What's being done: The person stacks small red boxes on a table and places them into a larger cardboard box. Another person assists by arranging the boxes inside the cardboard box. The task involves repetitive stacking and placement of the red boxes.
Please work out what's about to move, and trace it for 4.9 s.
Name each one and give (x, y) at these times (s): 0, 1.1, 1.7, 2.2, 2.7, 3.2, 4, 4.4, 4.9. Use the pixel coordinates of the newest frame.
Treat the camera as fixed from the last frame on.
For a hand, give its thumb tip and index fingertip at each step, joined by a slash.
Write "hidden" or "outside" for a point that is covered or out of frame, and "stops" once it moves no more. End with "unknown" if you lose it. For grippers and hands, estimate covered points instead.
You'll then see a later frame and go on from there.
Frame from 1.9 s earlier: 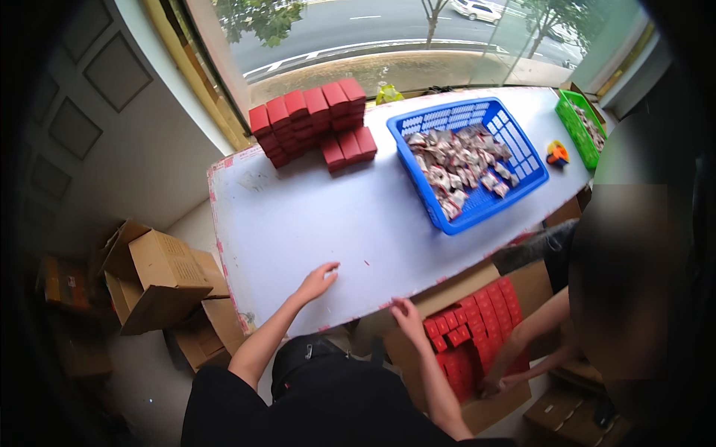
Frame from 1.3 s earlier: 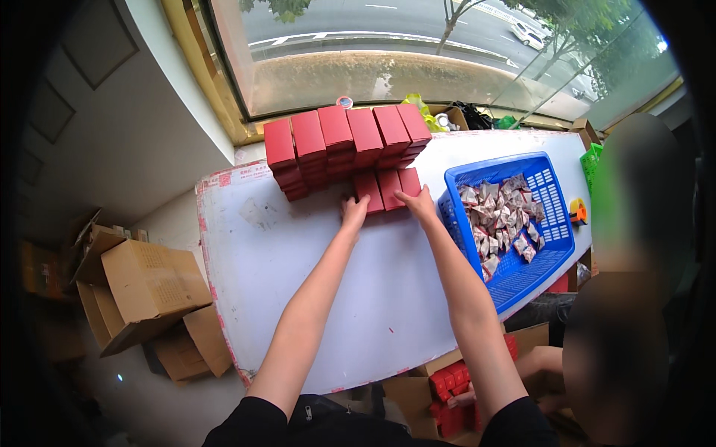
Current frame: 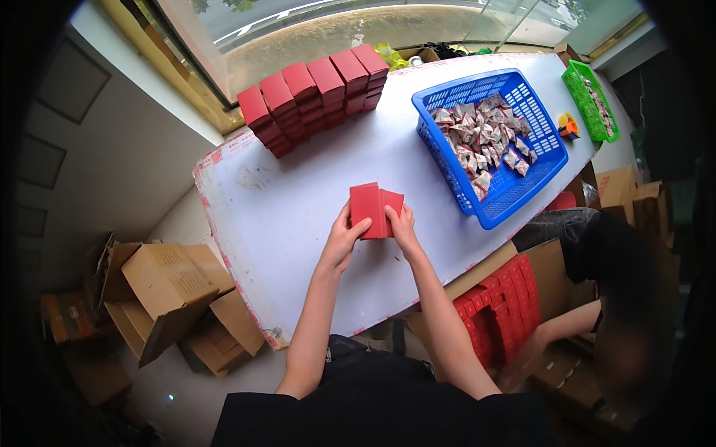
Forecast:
bunch of small red boxes: (375, 211) (386, 212) (412, 223) (408, 269) (392, 268) (430, 304) (485, 384) (485, 371) (487, 347)
left hand: (371, 220)/(360, 197) (370, 212)/(374, 206) (386, 218)/(372, 200) (371, 274)/(358, 245) (364, 250)/(348, 244) (390, 281)/(370, 272) (473, 370)/(461, 353) (474, 356)/(467, 338) (473, 332)/(470, 314)
right hand: (388, 207)/(396, 200) (398, 201)/(402, 193) (442, 235)/(438, 230) (398, 289)/(429, 270) (394, 271)/(419, 264) (433, 310)/(446, 301) (475, 390)/(478, 387) (478, 379)/(484, 376) (483, 353)/(484, 351)

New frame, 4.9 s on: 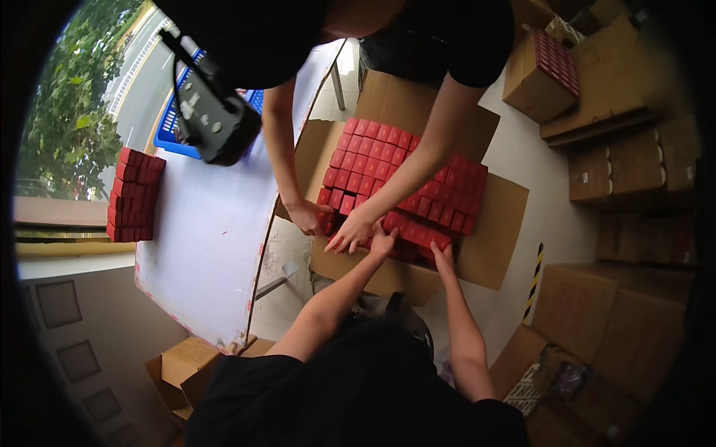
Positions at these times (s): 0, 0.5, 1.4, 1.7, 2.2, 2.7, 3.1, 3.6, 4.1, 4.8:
bunch of small red boxes: (415, 232) (397, 224) hidden hidden hidden hidden hidden hidden hidden hidden
bunch of small red boxes: (129, 234) (129, 234) (129, 234) (129, 234) (129, 234) (132, 233) (169, 251) (222, 248) (230, 230) (235, 253)
left hand: (397, 227)/(380, 214) (371, 217)/(366, 211) (275, 282)/(280, 276) (225, 293)/(230, 287) (137, 260)/(143, 254) (146, 237)/(150, 231) (185, 251)/(191, 243) (220, 248)/(228, 236) (219, 247)/(222, 243) (229, 267)/(205, 261)
right hand: (431, 240)/(441, 235) (408, 225)/(420, 228) (402, 267)/(409, 259) (329, 260)/(332, 249) (130, 250)/(120, 241) (127, 242)/(120, 237) (155, 263)/(151, 256) (206, 263)/(201, 254) (223, 226)/(223, 208) (239, 249)/(257, 228)

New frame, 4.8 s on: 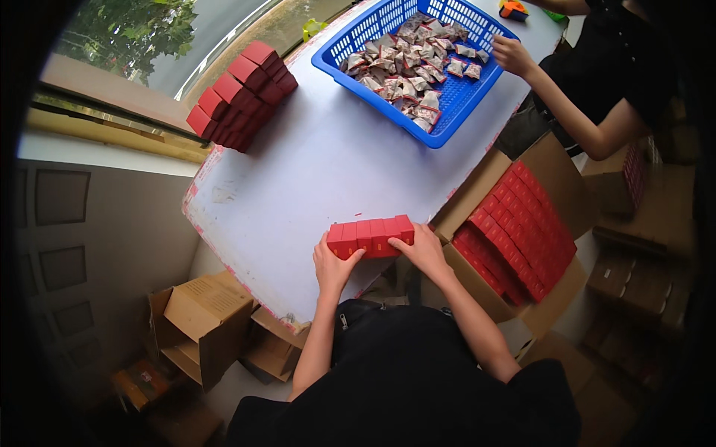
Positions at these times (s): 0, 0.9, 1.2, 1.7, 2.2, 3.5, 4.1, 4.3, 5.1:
bunch of small red boxes: (370, 237) (487, 273) (475, 248) (474, 247) (477, 242) stops
small red box: hidden hidden hidden (480, 261) (490, 275) (503, 299) (490, 296) (485, 295) hidden
left hand: (361, 251)/(324, 231) (473, 265)/(458, 241) (466, 237)/(452, 219) (471, 271)/(488, 257) (469, 260)/(488, 252) unknown
right hand: (391, 241)/(410, 224) (490, 281)/(499, 280) (479, 258)/(484, 260) (476, 259)/(483, 258) (487, 282)/(493, 274) (500, 302)/(504, 293) (491, 294)/(490, 294) (486, 293)/(485, 294) (480, 257)/(477, 255)

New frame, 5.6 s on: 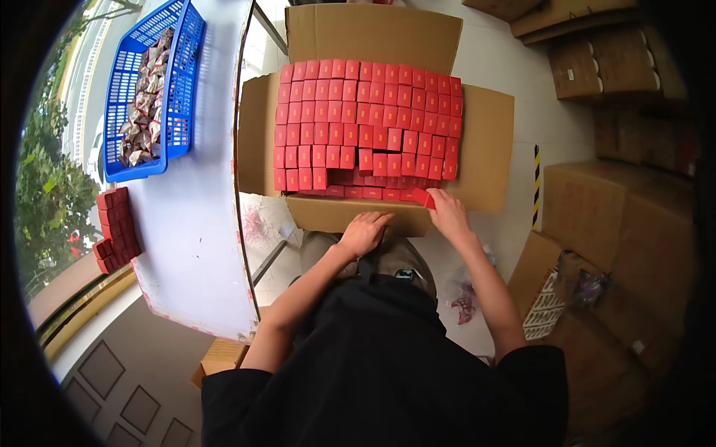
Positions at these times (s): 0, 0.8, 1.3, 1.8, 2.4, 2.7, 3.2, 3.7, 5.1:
bunch of small red boxes: (116, 260) (116, 260) (116, 260) (116, 260) (116, 260) (116, 260) (116, 260) (116, 260) (139, 270)
left hand: (380, 230)/(391, 213) (388, 216)/(393, 201) (390, 216)/(394, 203) (387, 221)/(393, 204) (328, 210)/(323, 199) (299, 173)/(315, 170) (281, 209)/(291, 201) (188, 283)/(192, 275) (151, 263)/(153, 249)
right hand: (432, 207)/(431, 191) (434, 200)/(431, 189) (432, 206)/(429, 192) (421, 200)/(425, 197) (396, 194)/(398, 191) (373, 171)/(367, 167) (407, 173)/(401, 172) (249, 224)/(250, 227) (141, 282)/(128, 279)

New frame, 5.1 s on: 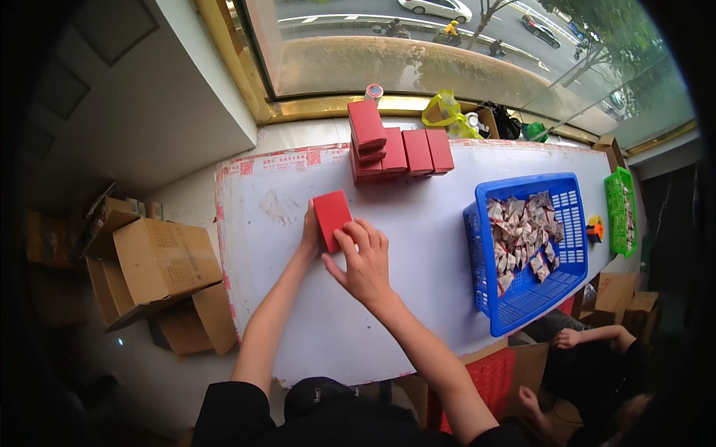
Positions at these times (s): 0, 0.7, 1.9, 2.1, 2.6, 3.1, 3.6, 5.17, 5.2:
bunch of small red boxes: (332, 219) (406, 309) (449, 408) outside (434, 444) (440, 445) (435, 434) hidden hidden
small red box: hidden hidden hidden hidden hidden outside outside (419, 381) (419, 381)
left hand: (318, 204)/(340, 210) (371, 306)/(365, 303) (437, 404)/(440, 379) (438, 444)/(443, 426) (426, 439)/(430, 424) (431, 441)/(456, 437) (431, 439)/(438, 437) (423, 383)/(435, 381) (422, 383)/(434, 381)
right hand: (332, 255)/(340, 232) (409, 335)/(431, 333) (447, 418)/(455, 418) outside outside outside outside (424, 399)/(435, 393) (424, 398)/(435, 392)

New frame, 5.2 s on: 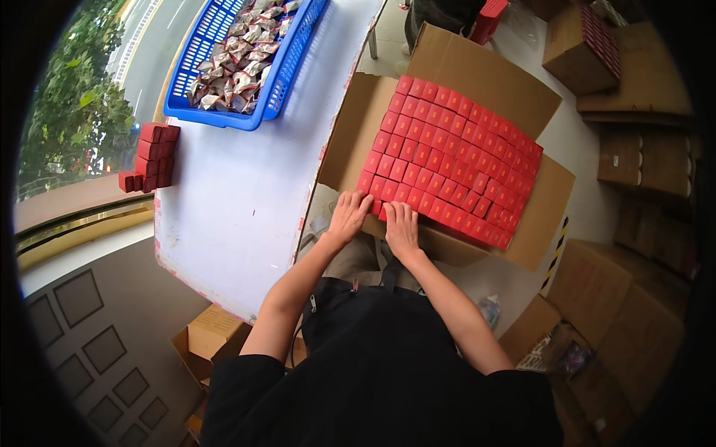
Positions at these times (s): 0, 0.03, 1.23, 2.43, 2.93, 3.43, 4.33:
left hand: (364, 208)/(370, 196) (364, 209)/(370, 196) (356, 206)/(364, 197) (371, 211)/(362, 195) (374, 215)/(378, 210) (366, 207)/(354, 193) (205, 217)/(203, 206)
right hand: (392, 219)/(389, 204) (390, 218)/(387, 203) (389, 215)/(383, 194) (382, 213)/(372, 197) (375, 207)/(363, 188) (397, 223)/(406, 214) (267, 191)/(270, 183)

